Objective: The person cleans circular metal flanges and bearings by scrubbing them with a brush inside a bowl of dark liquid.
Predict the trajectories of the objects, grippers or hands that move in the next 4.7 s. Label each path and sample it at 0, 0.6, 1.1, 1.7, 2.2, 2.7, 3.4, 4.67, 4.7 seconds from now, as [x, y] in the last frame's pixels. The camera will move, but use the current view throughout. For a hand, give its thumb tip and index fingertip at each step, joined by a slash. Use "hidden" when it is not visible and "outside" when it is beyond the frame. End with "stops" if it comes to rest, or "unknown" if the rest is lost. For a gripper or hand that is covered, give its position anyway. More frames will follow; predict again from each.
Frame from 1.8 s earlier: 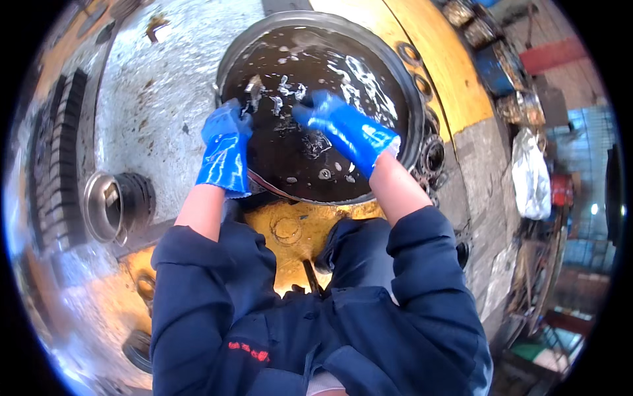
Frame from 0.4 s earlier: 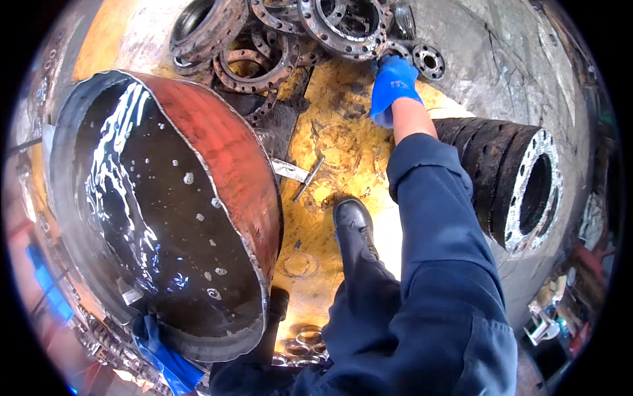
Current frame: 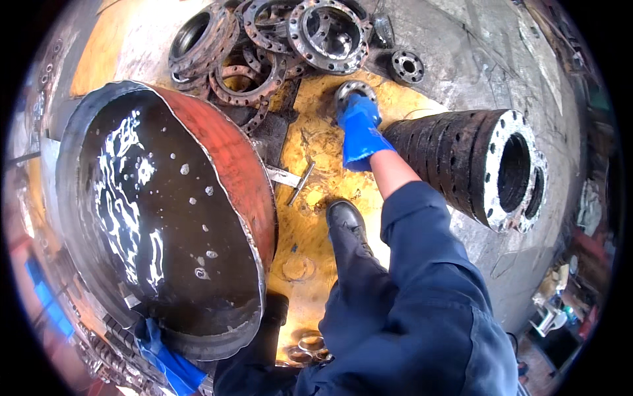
paintbrush with red-tipped handle: [136, 308] [139, 310] [138, 309] [143, 301] [140, 294] [137, 283] [139, 292] [136, 302] [138, 306]
small metal flange hub: [354, 99] [346, 112] [340, 125] [301, 136] [309, 145] [356, 201] [159, 202] hidden hidden
left hand: [148, 317]/[144, 311] [150, 324]/[145, 318] [151, 325]/[144, 320] [156, 319]/[157, 317] [158, 312]/[152, 312] [153, 294]/[145, 292] [155, 300]/[153, 300] [153, 311]/[148, 309] [153, 316]/[148, 313]
right hand: [345, 110]/[352, 103] [353, 110]/[366, 101] [346, 124]/[352, 121] [300, 148]/[314, 130] [323, 146]/[329, 135] [319, 254]/[294, 156] [178, 223]/[151, 181] [148, 250]/[151, 224] [138, 252]/[139, 223]

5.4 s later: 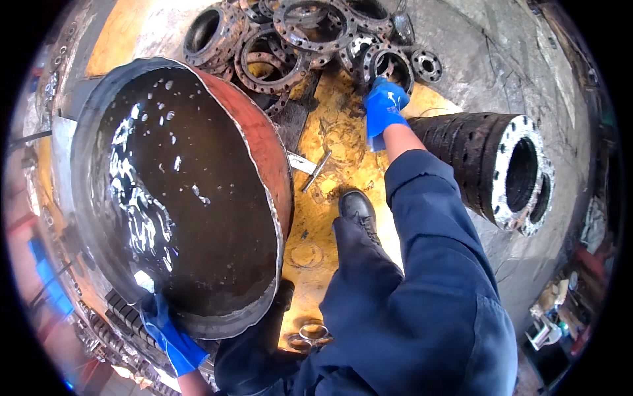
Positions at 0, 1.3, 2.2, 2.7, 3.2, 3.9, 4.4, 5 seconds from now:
paintbrush with red-tipped handle: [147, 288] hidden hidden [147, 268] [146, 261] [145, 260] [144, 262] [146, 270]
large flange ring with bolt holes: [387, 70] [318, 106] stops
thick metal flange hub: [360, 49] [365, 51] [382, 68] [368, 134] [186, 185] [205, 151] [210, 158] hidden
right hand: [373, 93]/[377, 87] [349, 59]/[362, 46] [367, 55]/[373, 55] [387, 92]/[347, 91] [200, 202]/[209, 196] [214, 172]/[212, 149] [218, 171]/[217, 161] [148, 280]/[133, 241]

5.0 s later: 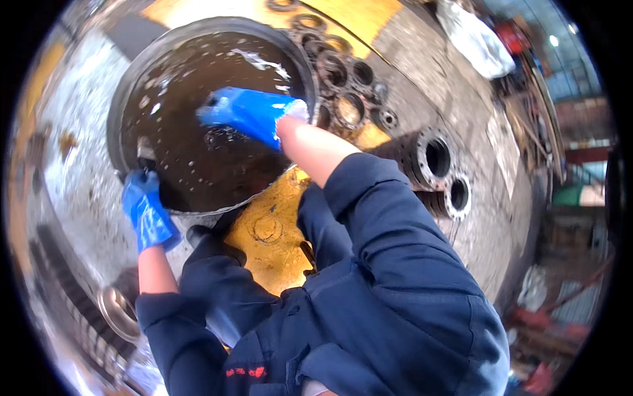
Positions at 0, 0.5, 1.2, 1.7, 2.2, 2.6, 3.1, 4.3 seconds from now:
paintbrush with red-tipped handle: [146, 159] [144, 161] [124, 186] [123, 191] [129, 184] [141, 169] [147, 159] [154, 155]
small metal flange hub: [387, 120] [387, 120] [387, 120] [386, 124] [379, 125] [363, 117] [285, 46] [155, 121]
left hand: [151, 174]/[142, 172] [148, 178]/[141, 176] [129, 204]/[123, 202] [132, 209]/[127, 206] [139, 197]/[135, 193] [148, 187]/[140, 190] [157, 176]/[148, 176] [165, 171]/[155, 169]
right hand: [207, 122]/[205, 100] [240, 99]/[237, 97] [367, 119]/[371, 124] [376, 132]/[381, 133] [374, 119]/[376, 120] [373, 104]/[359, 103] [288, 15]/[281, 22] [175, 107]/[165, 109]

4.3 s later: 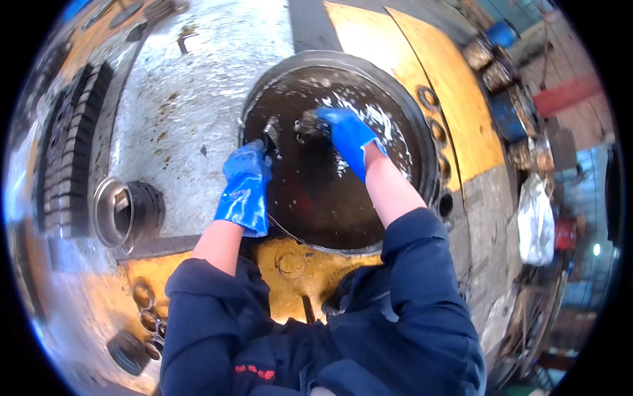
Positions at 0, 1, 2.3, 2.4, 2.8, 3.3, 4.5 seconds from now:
paintbrush with red-tipped handle: [269, 138] [249, 134] [240, 137] [253, 135] [267, 133] [276, 133] [274, 133]
small dark metal bearing: [446, 227] [446, 227] [418, 239] [420, 229] [463, 179] [345, 121] hidden
left hand: [269, 159]/[259, 148] [246, 155]/[239, 147] [238, 160]/[228, 150] [248, 158]/[237, 146] [262, 151]/[253, 141] [271, 152]/[265, 143] [270, 147]/[263, 136]
right hand: [326, 124]/[316, 116] [436, 223]/[438, 227] [422, 229]/[418, 231] [426, 223]/[423, 220] [469, 176]/[460, 168] [345, 128]/[356, 116] [348, 151]/[353, 136]

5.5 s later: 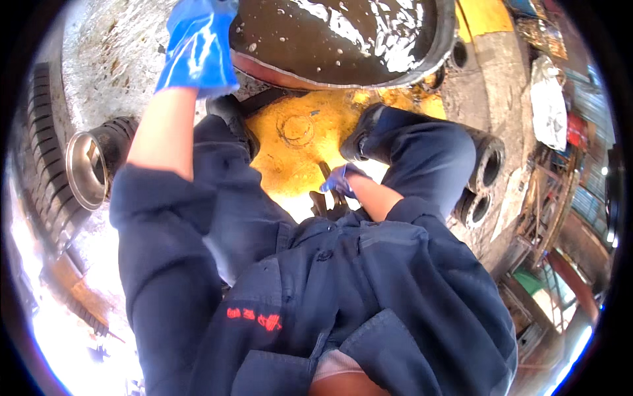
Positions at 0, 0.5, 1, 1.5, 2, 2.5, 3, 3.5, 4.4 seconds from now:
paintbrush with red-tipped handle: outside outside [240, 8] [312, 35] [373, 4] outside outside outside outside
left hand: outside [217, 19]/[197, 14] [249, 3]/[240, 9] [298, 35]/[329, 26] outside outside outside outside outside
right hand: [322, 191]/[334, 188] [316, 172]/[322, 173] [365, 113]/[366, 86] [345, 55]/[343, 18] [361, 4]/[362, 11] outside outside outside outside

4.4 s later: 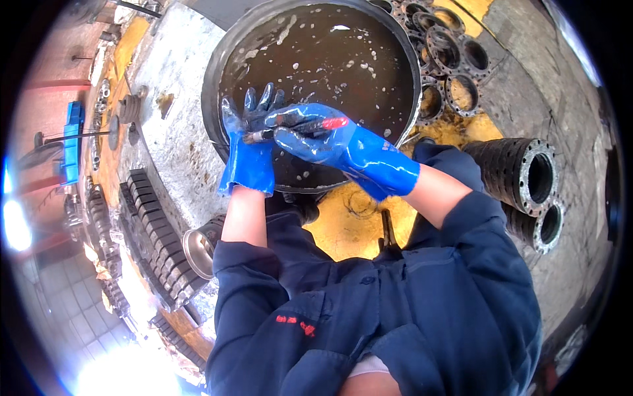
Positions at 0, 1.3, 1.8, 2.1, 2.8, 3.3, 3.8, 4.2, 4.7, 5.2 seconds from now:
paintbrush with red-tipped handle: [292, 130] [321, 88] [331, 100] [303, 101] [326, 76] [340, 97] [312, 101] [305, 114] [314, 98] [315, 97]
left hand: [227, 104]/[251, 88] [292, 110]/[307, 97] [299, 140]/[309, 123] [310, 128]/[315, 113] [297, 103]/[317, 101] [284, 110]/[279, 100] [295, 111]/[282, 100] [308, 115]/[307, 96] [315, 136]/[311, 106] [301, 141]/[301, 117]
right hand: [283, 132]/[273, 123] [305, 95]/[301, 97] [326, 94]/[331, 91] [293, 109]/[286, 105] [299, 86]/[294, 85] [326, 94]/[334, 93] [298, 110]/[295, 112] [295, 114]/[288, 110] [304, 102]/[305, 100] [295, 112]/[291, 109]

